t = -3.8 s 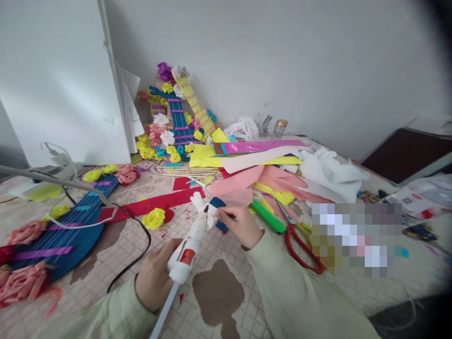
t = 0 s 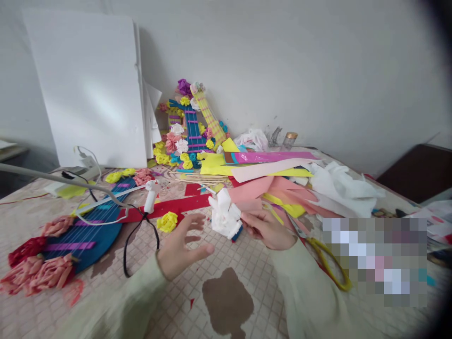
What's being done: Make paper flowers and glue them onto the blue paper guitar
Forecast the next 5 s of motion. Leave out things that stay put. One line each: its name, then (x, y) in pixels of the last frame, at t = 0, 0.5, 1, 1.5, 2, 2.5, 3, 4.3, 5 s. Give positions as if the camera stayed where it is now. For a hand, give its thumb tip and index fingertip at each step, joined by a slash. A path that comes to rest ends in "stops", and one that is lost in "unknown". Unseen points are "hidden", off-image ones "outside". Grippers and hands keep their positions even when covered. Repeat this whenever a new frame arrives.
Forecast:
white paper flower: (225, 214) (206, 231) (205, 231) (201, 232) (199, 231) (193, 229) (169, 216) (211, 243) (211, 252)
thin wooden stick: hidden (231, 230) (223, 232) (221, 235) (215, 228) (211, 231) (224, 220) (232, 232) hidden
left hand: (212, 246)/(212, 227) (218, 247)/(216, 240) (215, 245)/(214, 241) (212, 239)/(214, 241) (209, 237)/(212, 236) (206, 233)/(207, 234) (186, 217)/(182, 219) (214, 246)/(212, 238) (212, 242)/(204, 245)
right hand: (242, 213)/(247, 229) (227, 230)/(223, 240) (222, 235)/(215, 233) (217, 240)/(216, 239) (219, 233)/(213, 232) (216, 236)/(210, 234) (229, 226)/(224, 228) (220, 236)/(222, 234) (215, 244)/(213, 235)

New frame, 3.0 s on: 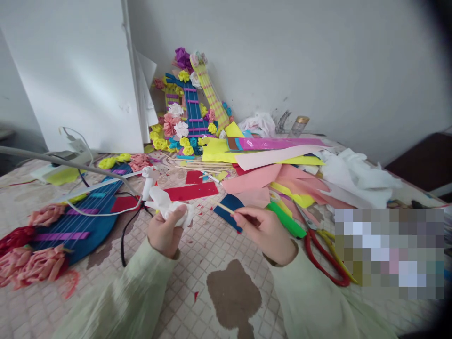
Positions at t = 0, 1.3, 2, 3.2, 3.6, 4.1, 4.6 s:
white paper flower: (168, 206) (217, 236) (217, 246) (214, 253) stops
thin wooden stick: (230, 211) (242, 225) hidden (215, 232) (219, 229) stops
left hand: (187, 208)/(183, 209) (220, 239)/(217, 230) (218, 236)/(208, 238) (215, 234)/(214, 227) (215, 230)/(214, 228) (216, 230)/(213, 229) (217, 232)/(212, 223)
right hand: (236, 218)/(231, 219) (227, 229)/(229, 226) (221, 238)/(219, 228) (226, 234)/(225, 237) (224, 231)/(226, 234) (223, 232)/(223, 232) (224, 231)/(221, 229)

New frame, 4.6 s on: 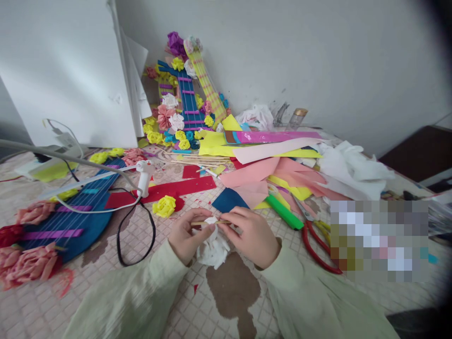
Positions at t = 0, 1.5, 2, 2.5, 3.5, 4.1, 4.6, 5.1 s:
white paper flower: (213, 245) (220, 237) (221, 235) (217, 236) (216, 235) (206, 224) (207, 239) (209, 238)
thin wooden stick: (218, 221) (224, 217) (225, 216) (224, 217) (219, 217) (214, 212) (211, 210) (213, 214)
right hand: (223, 225)/(219, 223) (227, 217)/(232, 221) (227, 216)/(232, 221) (225, 218)/(230, 221) (226, 217)/(230, 222) (223, 213)/(229, 219) (216, 211)/(222, 215) (217, 213)/(222, 219)

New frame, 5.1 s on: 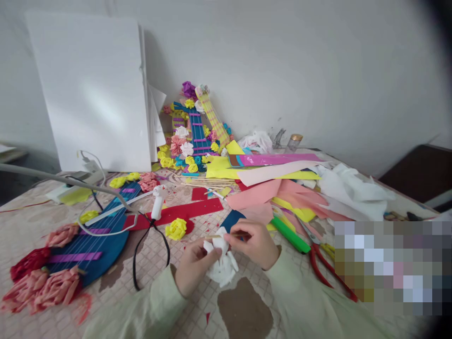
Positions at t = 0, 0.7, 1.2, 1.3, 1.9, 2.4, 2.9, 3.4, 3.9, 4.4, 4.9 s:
white paper flower: (221, 260) (218, 254) (217, 256) (218, 256) (214, 251) (213, 250) (214, 248) (211, 241) (213, 241) stops
left hand: (222, 249)/(224, 246) (221, 248)/(221, 245) (220, 248)/(219, 244) (221, 248)/(219, 246) (220, 242)/(217, 246) (216, 239)/(215, 238) (214, 239)/(213, 232) (220, 249)/(217, 242) (219, 241)/(217, 241) (217, 241)/(216, 241) (215, 238)/(215, 237)
right hand: (228, 236)/(232, 241) (226, 237)/(229, 240) (225, 236)/(229, 240) (225, 237)/(229, 240) (223, 242)/(224, 239) (224, 239)/(223, 238) (225, 237)/(223, 238) (224, 241)/(225, 241) (225, 241)/(226, 241) (227, 239)/(223, 240) (226, 238)/(223, 237)

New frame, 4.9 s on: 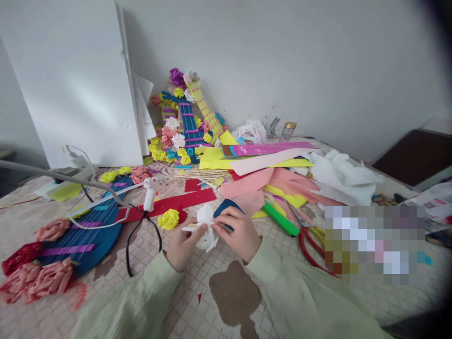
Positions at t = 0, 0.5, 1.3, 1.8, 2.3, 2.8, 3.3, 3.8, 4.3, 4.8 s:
white hot glue gun: (149, 197) (149, 197) (148, 187) (151, 189) (184, 221) (187, 199) (190, 220) (194, 245) (197, 251) (197, 253)
white paper flower: (205, 227) (205, 228) (217, 208) (221, 204) (222, 208) (232, 194) (247, 184) (228, 198) (221, 205) (220, 206)
left hand: (205, 226)/(206, 226) (206, 225)/(208, 224) (159, 192)/(150, 192) (166, 201)/(163, 207) (194, 239)/(186, 250) (197, 200)/(192, 215) unknown
right hand: (215, 225)/(213, 225) (217, 225)/(209, 223) (231, 208)/(228, 208) (234, 203)/(232, 204) (231, 206)/(232, 213) (240, 197)/(241, 205) (254, 187)/(255, 195) (239, 202)/(238, 213) (231, 211)/(233, 221) (230, 213)/(232, 222)

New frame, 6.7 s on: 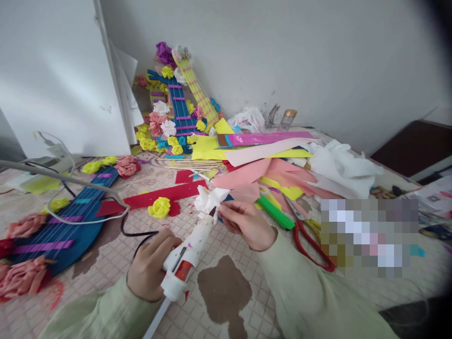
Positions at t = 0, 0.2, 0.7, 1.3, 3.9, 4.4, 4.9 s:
white hot glue gun: (187, 258) (187, 258) (185, 254) (147, 192) (111, 188) stops
white paper flower: (210, 200) (210, 200) (211, 200) (227, 186) (219, 196) (214, 199) (202, 221)
left hand: (178, 252)/(183, 253) (179, 253)/(183, 253) (178, 251)/(182, 251) (165, 200)/(159, 209) unknown
right hand: (220, 207)/(220, 215) (219, 207)/(219, 215) (219, 209)/(216, 211) (234, 192)/(231, 195) (227, 199)/(225, 202) (225, 202)/(224, 208) (220, 219)/(220, 224)

